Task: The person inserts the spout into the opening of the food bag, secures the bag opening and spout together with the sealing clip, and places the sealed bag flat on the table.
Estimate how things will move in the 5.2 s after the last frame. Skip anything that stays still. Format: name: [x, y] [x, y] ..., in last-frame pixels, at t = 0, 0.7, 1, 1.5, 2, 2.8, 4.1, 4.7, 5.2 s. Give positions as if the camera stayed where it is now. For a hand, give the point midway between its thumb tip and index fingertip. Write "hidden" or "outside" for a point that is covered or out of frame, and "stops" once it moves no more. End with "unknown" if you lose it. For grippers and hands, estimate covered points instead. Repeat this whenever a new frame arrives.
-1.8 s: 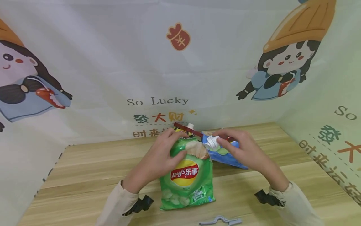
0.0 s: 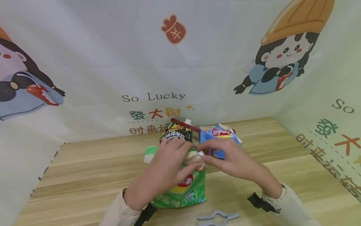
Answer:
green Lay's chip bag: [182, 180] [180, 181] [180, 181] [176, 181] [174, 179] [173, 180] [169, 178] [174, 181] [174, 182]
white plastic spout: [200, 154] [198, 154] [198, 153] [195, 151] [190, 148] [190, 148] [187, 145] [195, 151] [196, 151]
gray-blue sealing clip: [218, 218] [218, 218] [218, 218] [218, 218] [218, 218] [216, 214] [198, 156] [193, 158] [194, 158]
left hand: [193, 154] [192, 156] [194, 151] [193, 150] [188, 148] [189, 149] [183, 145] [191, 150] [191, 149]
right hand: [193, 152] [192, 152] [193, 150] [201, 152] [211, 182] [216, 213] [201, 162] [193, 162] [190, 153]

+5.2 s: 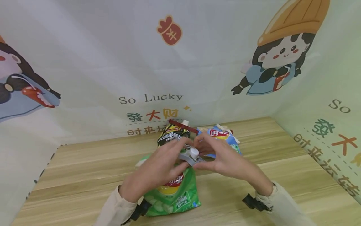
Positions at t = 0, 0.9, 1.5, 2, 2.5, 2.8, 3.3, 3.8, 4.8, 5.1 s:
green Lay's chip bag: [171, 185] [170, 183] [170, 181] [167, 179] [166, 178] [165, 179] [168, 180] [172, 178] stops
white plastic spout: [193, 153] [192, 152] [192, 151] [190, 152] [189, 152] [191, 154] [195, 155] [197, 152] [199, 157] [198, 156]
gray-blue sealing clip: [191, 160] [188, 156] [188, 153] [188, 156] [187, 158] [186, 158] [188, 155] stops
left hand: [188, 151] [181, 143] [179, 136] [177, 141] [175, 142] [175, 143] [176, 142] [178, 149] [186, 151] [185, 148]
right hand: [188, 154] [184, 154] [184, 151] [183, 147] [184, 146] [183, 149] [182, 154] stops

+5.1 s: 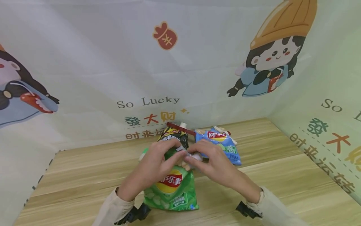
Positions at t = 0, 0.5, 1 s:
green Lay's chip bag: [171, 180] [160, 179] [133, 179]
white plastic spout: [195, 156] [184, 151] [155, 150]
gray-blue sealing clip: [186, 153] [178, 155] [151, 155]
left hand: [182, 149] [169, 144] [140, 143]
right hand: [180, 155] [180, 160] [161, 162]

